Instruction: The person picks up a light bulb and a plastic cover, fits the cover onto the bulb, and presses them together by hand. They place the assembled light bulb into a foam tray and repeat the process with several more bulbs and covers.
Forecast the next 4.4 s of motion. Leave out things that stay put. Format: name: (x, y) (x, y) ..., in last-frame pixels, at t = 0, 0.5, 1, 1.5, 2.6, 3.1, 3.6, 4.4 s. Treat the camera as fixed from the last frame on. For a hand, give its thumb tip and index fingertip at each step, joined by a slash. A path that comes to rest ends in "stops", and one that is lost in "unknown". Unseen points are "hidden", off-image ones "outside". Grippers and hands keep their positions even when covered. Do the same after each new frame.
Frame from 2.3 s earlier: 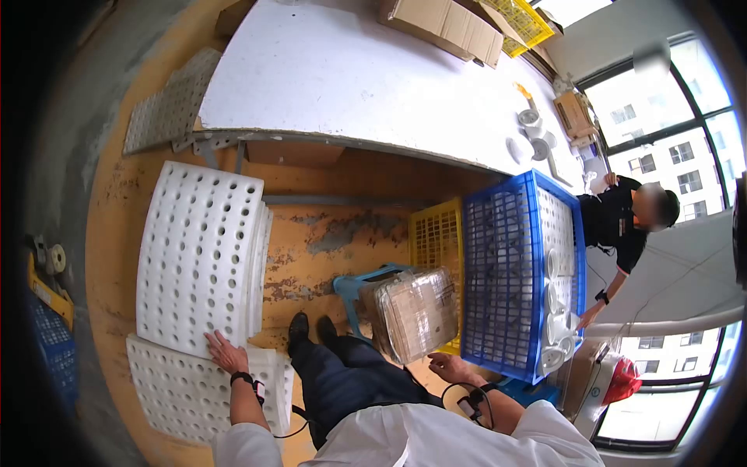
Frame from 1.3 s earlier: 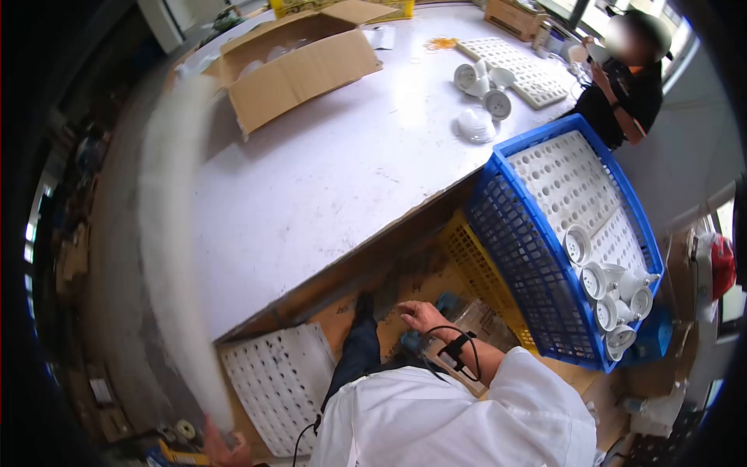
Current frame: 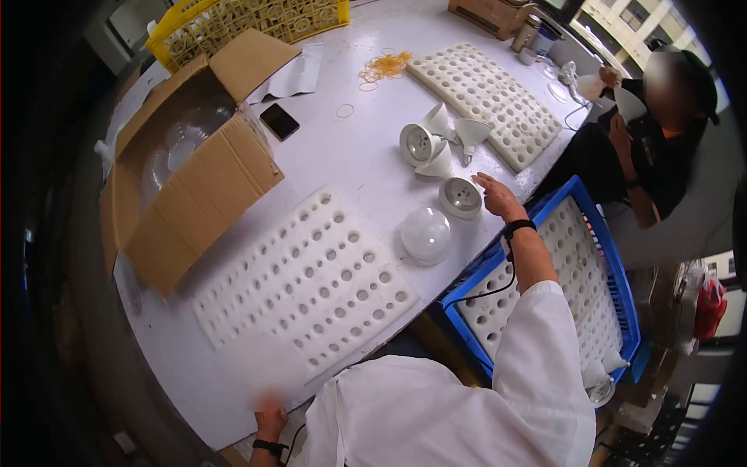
white light bulb body: (460, 196) (461, 174) (301, 321) (299, 335) (283, 339) (288, 345) (293, 356) (270, 338)
translucent plastic bulb cover: (427, 233) (427, 233) (427, 233) (417, 232) (286, 331) (301, 331) (305, 341) (277, 320)
left hand: (279, 406)/(280, 397) (267, 375)/(258, 358) (319, 342)/(318, 327) (308, 355)/(296, 338) (295, 350)/(284, 335) (301, 366)/(283, 327) (313, 389)/(273, 335) (246, 315)/(277, 304)
right hand: (489, 195)/(473, 177) (459, 198)/(463, 186) (367, 298)/(360, 266) (410, 251)/(410, 201) (310, 381)/(260, 317) (314, 362)/(269, 314) (320, 374)/(288, 317) (294, 365)/(263, 295)

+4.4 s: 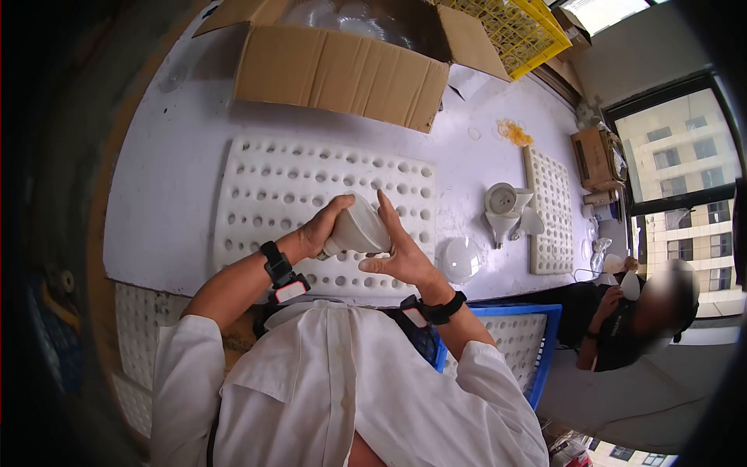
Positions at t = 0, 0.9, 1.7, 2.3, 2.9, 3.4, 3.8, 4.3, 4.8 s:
white light bulb body: (354, 230) (354, 227) (300, 221) (252, 157) (257, 158) (249, 148) stops
white light bulb body: hidden (497, 241) (497, 241) (497, 241) (497, 241) (492, 243) (513, 236) (399, 246) (314, 240)
translucent plastic bulb cover: (373, 222) (344, 221) (301, 218) (252, 155) (257, 156) (249, 146) stops
left hand: (351, 193)/(368, 210) (335, 208)/(352, 215) (300, 223)/(295, 193) (251, 152)/(249, 147) (254, 152)/(250, 154) (277, 236)/(273, 232) (359, 251)/(353, 227) (400, 276)/(401, 252) (314, 268)/(301, 240)
right hand: (358, 269)/(382, 194) (345, 256)/(382, 196) (311, 224)/(313, 207) (448, 262)/(450, 251) (487, 263)/(492, 258) (493, 253)/(498, 251) (494, 250)/(500, 244) (416, 278)/(421, 250) (451, 250)/(460, 220)

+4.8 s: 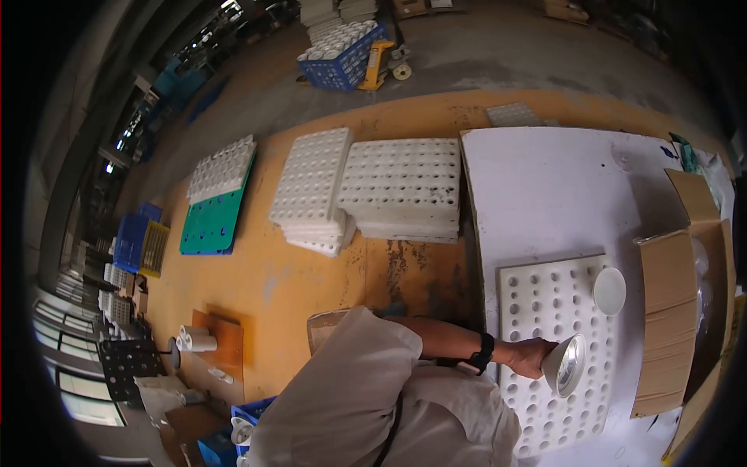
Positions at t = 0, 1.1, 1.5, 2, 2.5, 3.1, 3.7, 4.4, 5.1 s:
white light bulb body: (561, 365) (567, 397) (570, 398) (574, 391) (577, 396) (576, 403) (585, 411) (574, 374) (618, 327)
translucent plastic bulb cover: hidden (578, 429) (580, 413) (577, 403) (577, 406) (576, 411) (578, 416) (577, 375) (621, 329)
left hand: (543, 372)/(563, 356) (553, 395)/(571, 387) (552, 387)/(565, 382) (551, 381)/(568, 373) (565, 418)/(592, 384) (571, 413)/(593, 394) (567, 416)/(603, 404) (575, 374)/(595, 362) (623, 318)/(618, 314)
right hand: (520, 466)/(545, 466) (557, 434)/(602, 420) (556, 420)/(603, 401) (551, 404)/(607, 392) (548, 406)/(604, 396) (546, 419)/(605, 404) (567, 422)/(596, 414) (568, 381)/(590, 375) outside

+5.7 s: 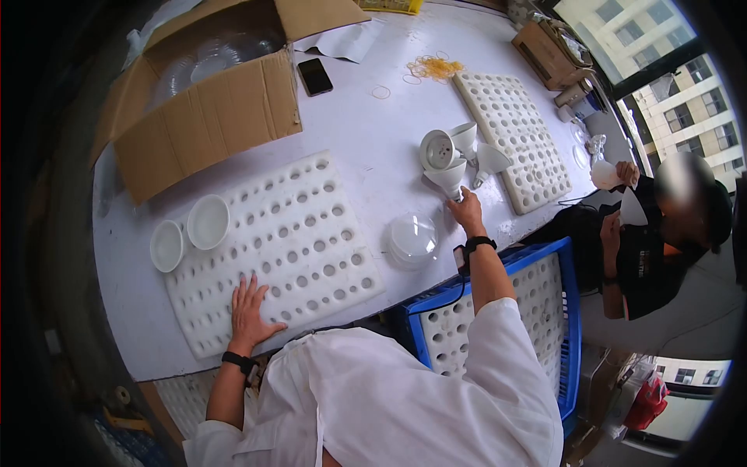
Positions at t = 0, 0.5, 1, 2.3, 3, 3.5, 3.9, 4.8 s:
white light bulb body: (448, 179) (431, 202) (297, 275) (265, 294) (269, 291) (272, 303) (261, 316) (230, 294)
translucent plastic bulb cover: (411, 239) (411, 239) (406, 239) (287, 279) (294, 277) (295, 291) (285, 304) (224, 291)
left hand: (281, 327)/(265, 287) (305, 296)/(298, 266) (308, 301)/(306, 275) (279, 305)/(274, 284) (286, 297)/(278, 257) (289, 314)/(271, 256) (287, 324)/(267, 265) (227, 282)/(253, 264)
right hand: (447, 199)/(462, 186) (421, 235)/(423, 230) (394, 251)/(411, 215) (298, 327)/(276, 251) (296, 313)/(281, 247) (294, 314)/(284, 260) (291, 318)/(274, 289) (263, 313)/(237, 259)

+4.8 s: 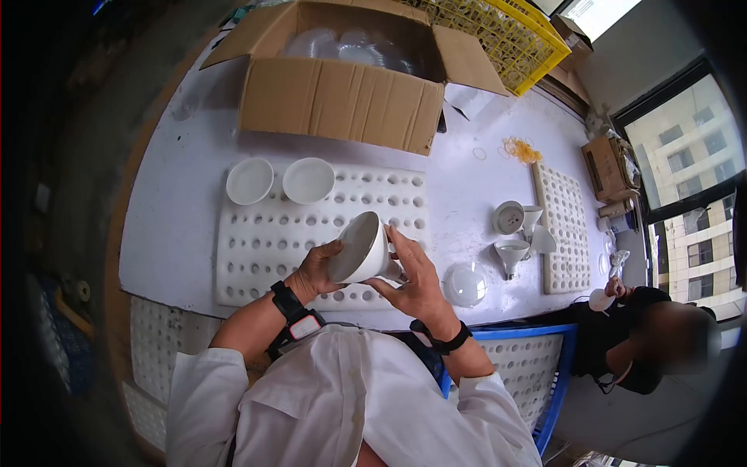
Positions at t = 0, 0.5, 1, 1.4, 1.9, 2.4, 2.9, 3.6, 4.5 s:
white light bulb body: (366, 251) (330, 276) (238, 248) (250, 236) stops
white light bulb body: (510, 255) (510, 255) (510, 255) (510, 255) (510, 255) (506, 257) (423, 258) (382, 264) (430, 282)
translucent plastic bulb cover: (354, 246) (329, 273) (237, 246) (250, 235) stops
translucent plastic bulb cover: (466, 284) (466, 284) (466, 284) (466, 284) (466, 284) (466, 284) (466, 284) (467, 278) (450, 285)
left hand: (340, 242)/(365, 238) (333, 281)/(327, 249) (241, 250)/(238, 234) (244, 235)/(240, 226) (207, 251)/(220, 250) (291, 270)/(289, 263) (436, 291)/(441, 268) (383, 290)/(388, 281) (408, 292)/(416, 274)
right hand: (370, 284)/(392, 225) (343, 278)/(342, 252) (365, 316)/(344, 280) (349, 303)/(333, 277) (519, 278)/(526, 268) (505, 277)/(508, 274) (423, 296)/(429, 282) (463, 296)/(484, 265) (453, 315)/(462, 261)

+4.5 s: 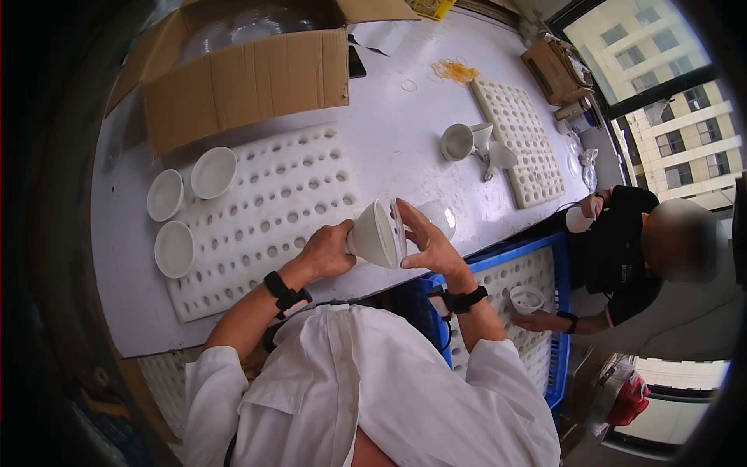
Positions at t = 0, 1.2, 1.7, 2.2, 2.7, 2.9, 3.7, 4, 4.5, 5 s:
white light bulb body: (372, 236) (359, 234) (358, 239) (357, 251) (358, 253) (352, 250) (305, 243) (296, 263) (232, 242) (225, 229)
translucent plastic bulb cover: (398, 231) (381, 226) (380, 232) (379, 247) (376, 249) (366, 246) (298, 241) (298, 260) (232, 240) (224, 228)
left hand: (349, 254)/(353, 232) (341, 257)/(344, 237) (333, 260)/(338, 234) (362, 279)/(355, 233) (363, 275)/(355, 224) (348, 274)/(352, 217) (287, 231)/(314, 218) (297, 267)/(289, 237) (229, 243)/(224, 229) (215, 226)/(215, 225)
right hand: (402, 268)/(400, 200) (365, 273)/(373, 203) (357, 273)/(368, 204) (362, 270)/(367, 222) (357, 271)/(364, 232) (363, 267)/(350, 238) (317, 272)/(322, 206) (301, 261)/(297, 229) (307, 246)/(304, 216) (451, 195)/(452, 187)

